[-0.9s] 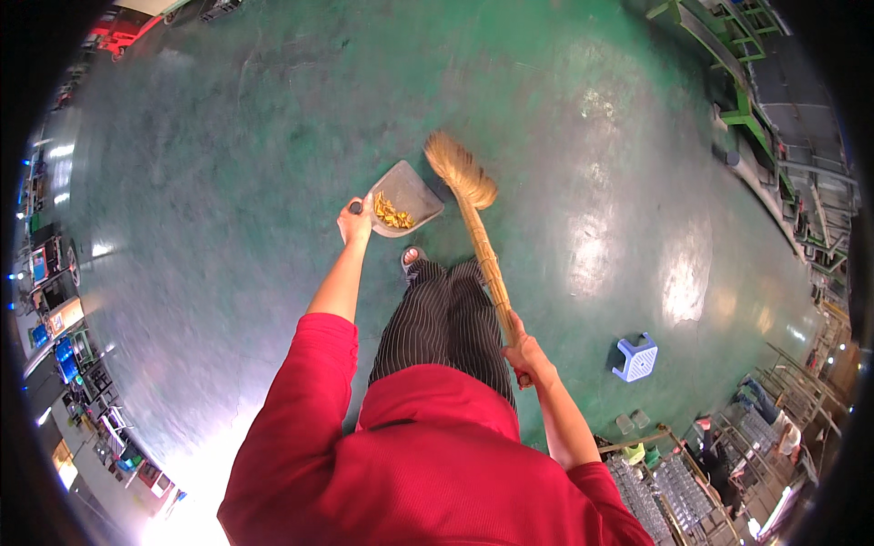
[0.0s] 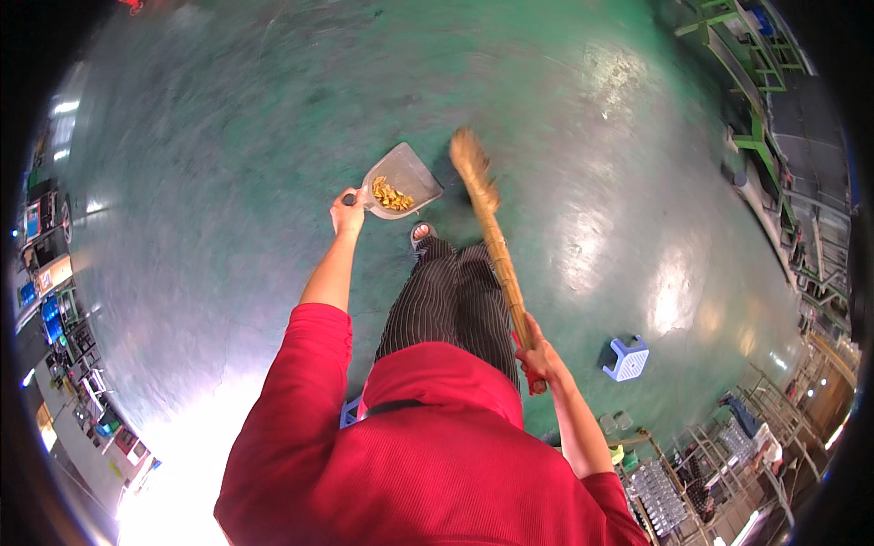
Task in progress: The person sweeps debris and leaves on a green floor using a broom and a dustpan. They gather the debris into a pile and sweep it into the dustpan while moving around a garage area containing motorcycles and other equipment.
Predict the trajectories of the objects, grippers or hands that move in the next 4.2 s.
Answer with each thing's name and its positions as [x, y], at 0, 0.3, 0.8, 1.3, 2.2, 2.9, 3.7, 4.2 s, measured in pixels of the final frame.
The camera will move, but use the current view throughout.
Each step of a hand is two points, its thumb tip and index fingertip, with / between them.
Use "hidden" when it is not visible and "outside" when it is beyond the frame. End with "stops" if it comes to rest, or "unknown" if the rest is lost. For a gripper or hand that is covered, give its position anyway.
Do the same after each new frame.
straw broom: [493, 235] [436, 250] [513, 257] [473, 325] [551, 7] outside outside outside
gray long-handled dustpan: [400, 183] [394, 189] [376, 273] [394, 308] [383, 94] outside [283, 37] [245, 75]
pile of yellow leaves: [391, 195] [380, 204] [377, 287] [396, 318] [386, 108] outside [294, 39] [255, 74]
left hand: [366, 187]/[360, 202] [358, 207]/[354, 214] [345, 303]/[347, 313] [357, 328]/[363, 334] [316, 115]/[320, 135] [307, 30]/[317, 36] [269, 48]/[276, 57] [228, 109]/[244, 110]
right hand: [522, 357]/[530, 317] [522, 374]/[520, 333] [579, 349]/[575, 308] [588, 372]/[568, 337] [628, 117]/[623, 82] outside outside outside

